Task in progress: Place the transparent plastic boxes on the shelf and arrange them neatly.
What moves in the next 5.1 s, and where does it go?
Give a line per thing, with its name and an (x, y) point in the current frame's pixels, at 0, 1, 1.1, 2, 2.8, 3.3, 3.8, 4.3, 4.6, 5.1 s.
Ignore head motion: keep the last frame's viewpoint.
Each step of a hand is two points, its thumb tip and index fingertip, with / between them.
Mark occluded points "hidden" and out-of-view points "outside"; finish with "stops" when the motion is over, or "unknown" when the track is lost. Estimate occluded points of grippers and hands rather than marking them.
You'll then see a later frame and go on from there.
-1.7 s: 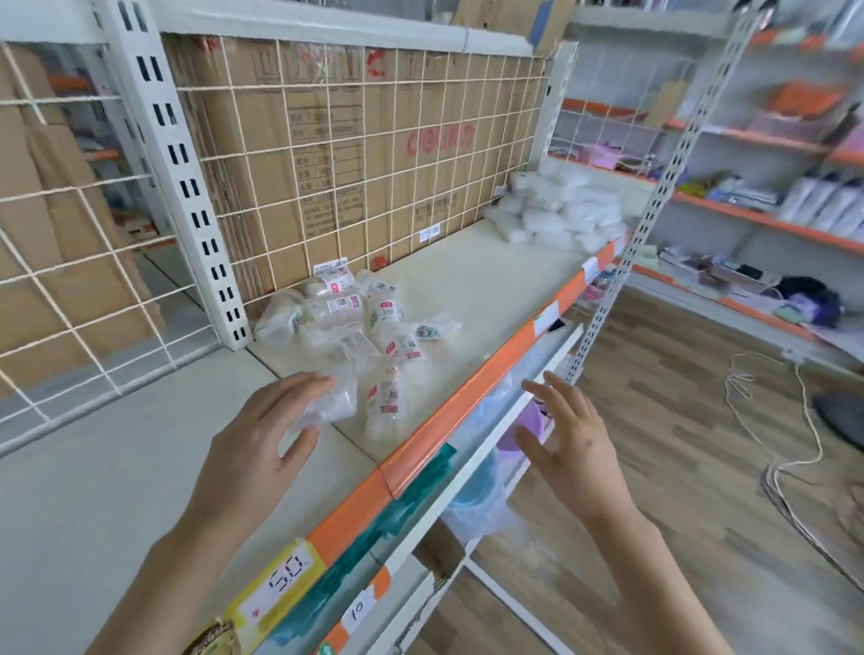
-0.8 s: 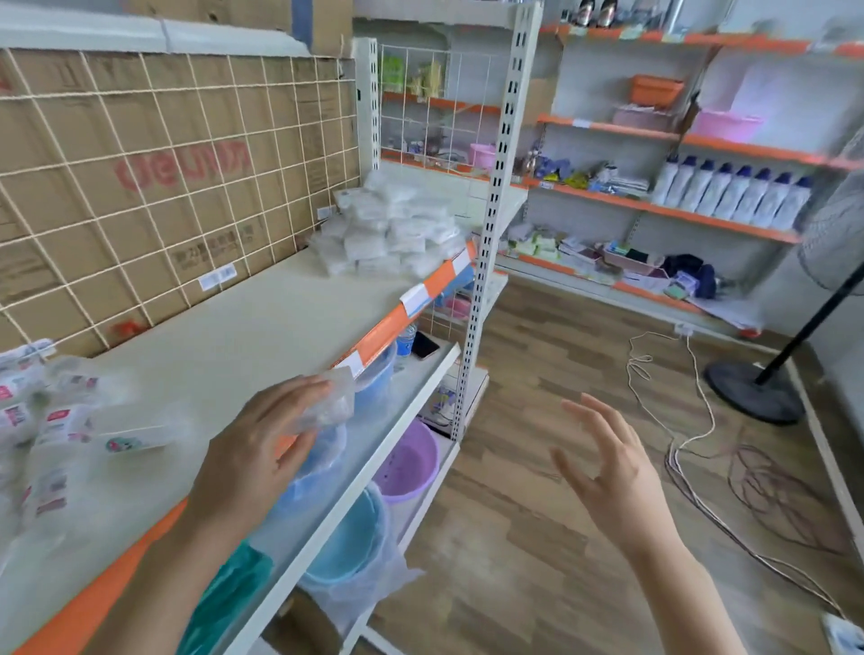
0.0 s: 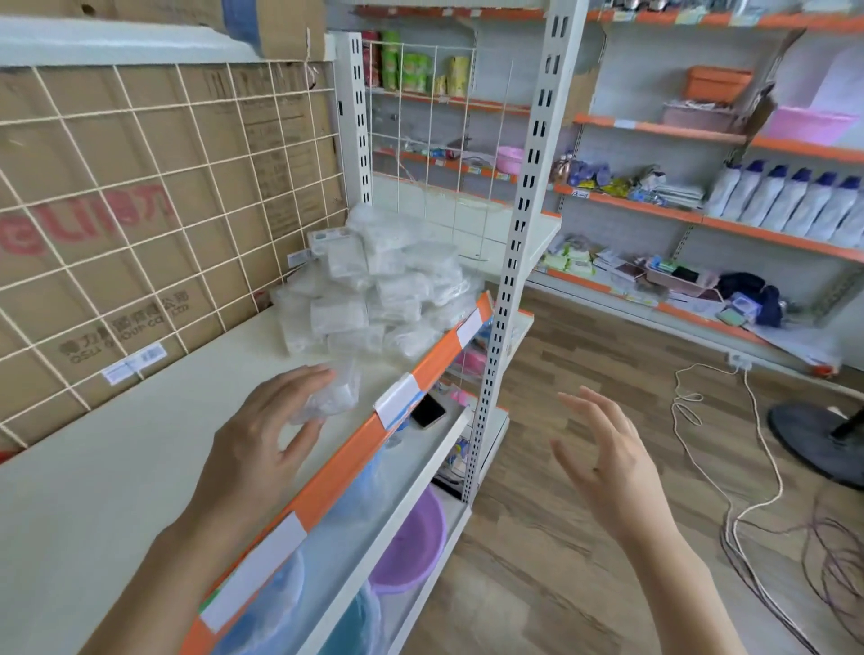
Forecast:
transparent plastic box: (332, 390) (371, 212) stops
left hand: (318, 415)/(332, 376) (386, 220)/(383, 198) (405, 211)/(386, 195) (294, 346)/(252, 329) outside unknown
right hand: (548, 436)/(553, 401) (406, 237)/(403, 215) (410, 236)/(403, 218) (439, 281)/(427, 262) (284, 423)/(249, 400) outside unknown

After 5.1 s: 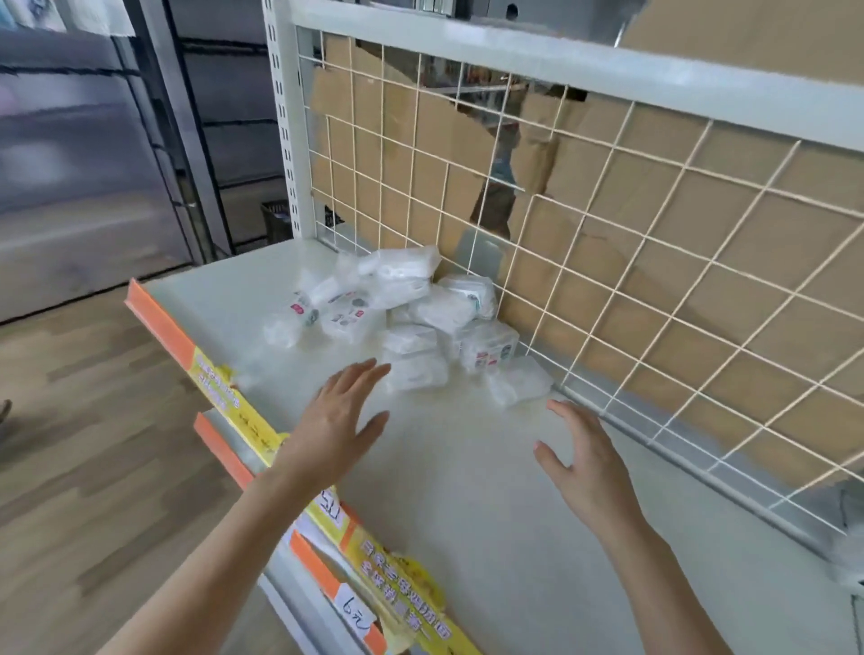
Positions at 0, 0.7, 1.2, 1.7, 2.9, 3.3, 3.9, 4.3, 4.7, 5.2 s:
transparent plastic box: (410, 339) (424, 351) (414, 348) (466, 500) hidden hidden hidden hidden hidden hidden
transparent plastic box: (518, 382) (503, 396) (564, 507) outside hidden hidden hidden hidden hidden hidden
left hand: (392, 409)/(387, 363) (402, 360)/(431, 337) (403, 355)/(429, 329) (437, 502)/(483, 487) unknown
right hand: (536, 443)/(546, 401) (483, 405)/(517, 376) (522, 509)/(586, 482) outside unknown

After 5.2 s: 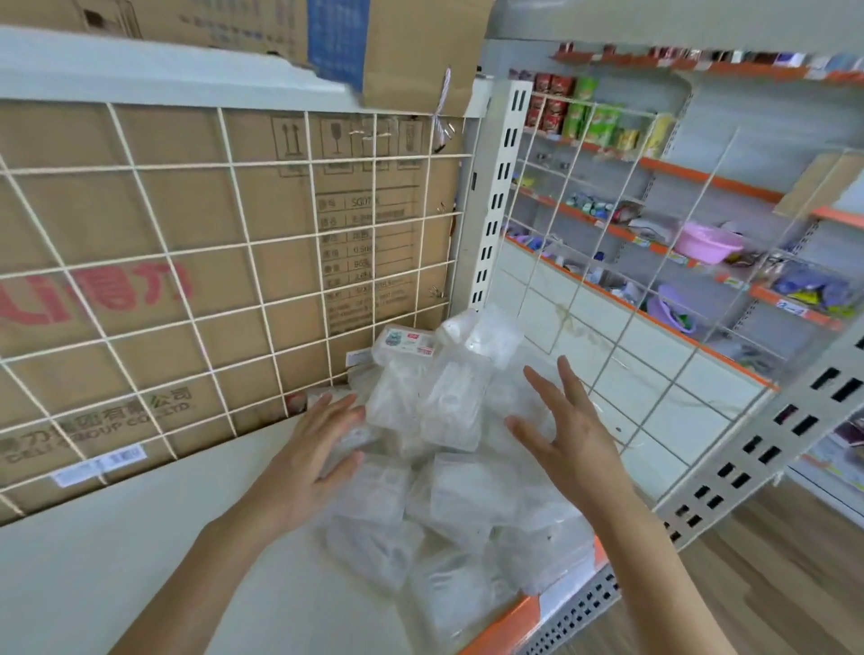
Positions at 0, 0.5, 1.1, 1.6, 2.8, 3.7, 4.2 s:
left hand: (363, 454)/(372, 409) (300, 498)/(310, 438) outside unknown
right hand: (508, 416)/(526, 362) (551, 477)/(565, 430) outside/(515, 606) outside unknown

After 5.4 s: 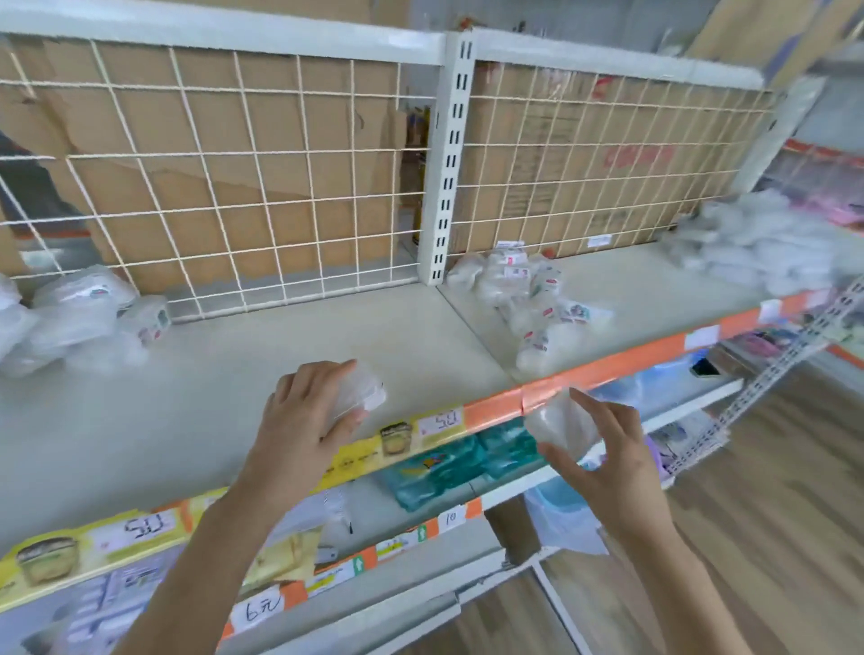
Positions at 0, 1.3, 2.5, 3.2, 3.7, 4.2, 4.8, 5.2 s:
transparent plastic box: (356, 394) (713, 307) (772, 229) (732, 205) (753, 196) (752, 201) (752, 201) hidden
transparent plastic box: (563, 425) outside outside (793, 204) (787, 205) (787, 205) (787, 205) hidden
left hand: (361, 406)/(357, 366) (730, 308)/(724, 288) (797, 227)/(766, 216) (743, 200)/(731, 189) (772, 196)/(744, 192) (767, 250)/(734, 242) (713, 321)/(667, 309) (645, 411)/(582, 397)
right hand: (537, 446)/(566, 392) outside outside (791, 205)/(798, 184) (818, 213)/(823, 192) outside/(860, 247) (795, 284)/(772, 272) (698, 311)/(685, 288)

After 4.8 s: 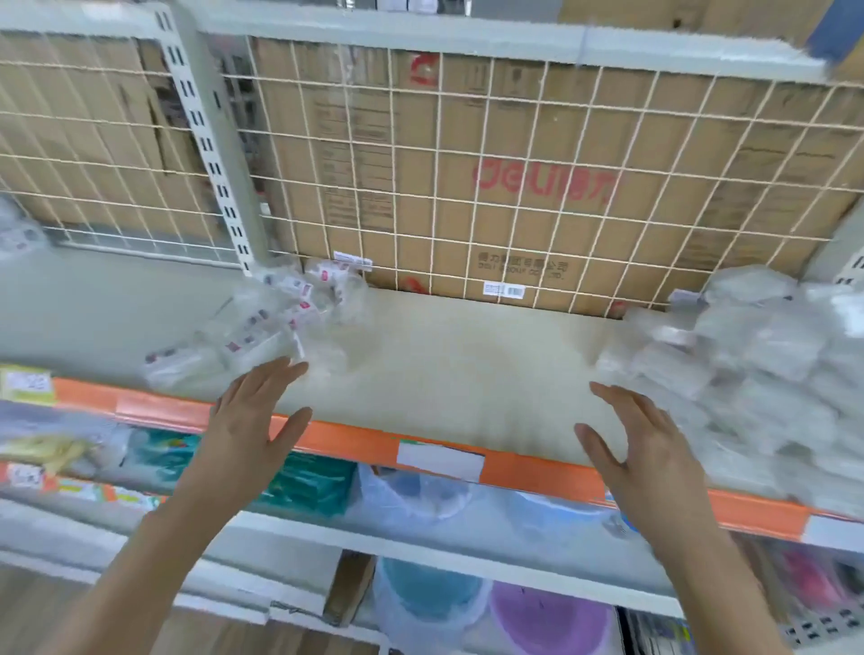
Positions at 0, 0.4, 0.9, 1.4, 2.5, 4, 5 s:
transparent plastic box: hidden hidden outside outside outside outside (151, 347)
transparent plastic box with label: hidden outside outside outside (8, 243) outside (137, 647)
left hand: (309, 408)/(306, 372) outside outside outside outside outside (123, 362)/(129, 326)
right hand: (579, 427)/(587, 394) (315, 387)/(321, 350) (7, 363)/(14, 325) outside outside/(18, 213) outside (97, 601)/(173, 590)

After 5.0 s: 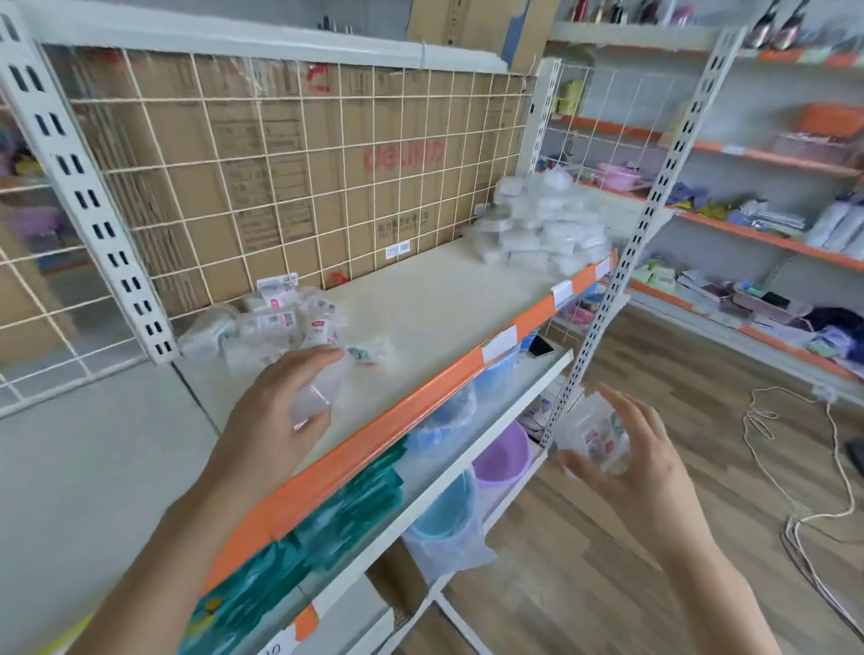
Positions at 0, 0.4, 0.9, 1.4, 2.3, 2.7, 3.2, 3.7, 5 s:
transparent plastic box: (319, 389) (432, 294) (499, 261) (512, 251) (501, 213) (501, 210) (502, 210) (502, 210) hidden
transparent plastic box with label: (594, 434) (628, 343) (654, 279) (645, 248) (535, 169) (539, 166) (539, 166) (539, 166) hidden
left hand: (322, 410)/(344, 353) (436, 304)/(459, 263) (501, 270)/(520, 232) (516, 259)/(526, 226) (518, 189)/(502, 196) (511, 192)/(504, 186) (510, 219)/(492, 211) (500, 295)/(467, 286) outside
right hand: (554, 456)/(593, 386) (600, 367)/(634, 314) (632, 295)/(651, 256) (632, 263)/(642, 227) (528, 176)/(528, 152) (543, 168)/(539, 160) (590, 204)/(583, 194) (587, 248)/(570, 239) (129, 528)/(65, 499)

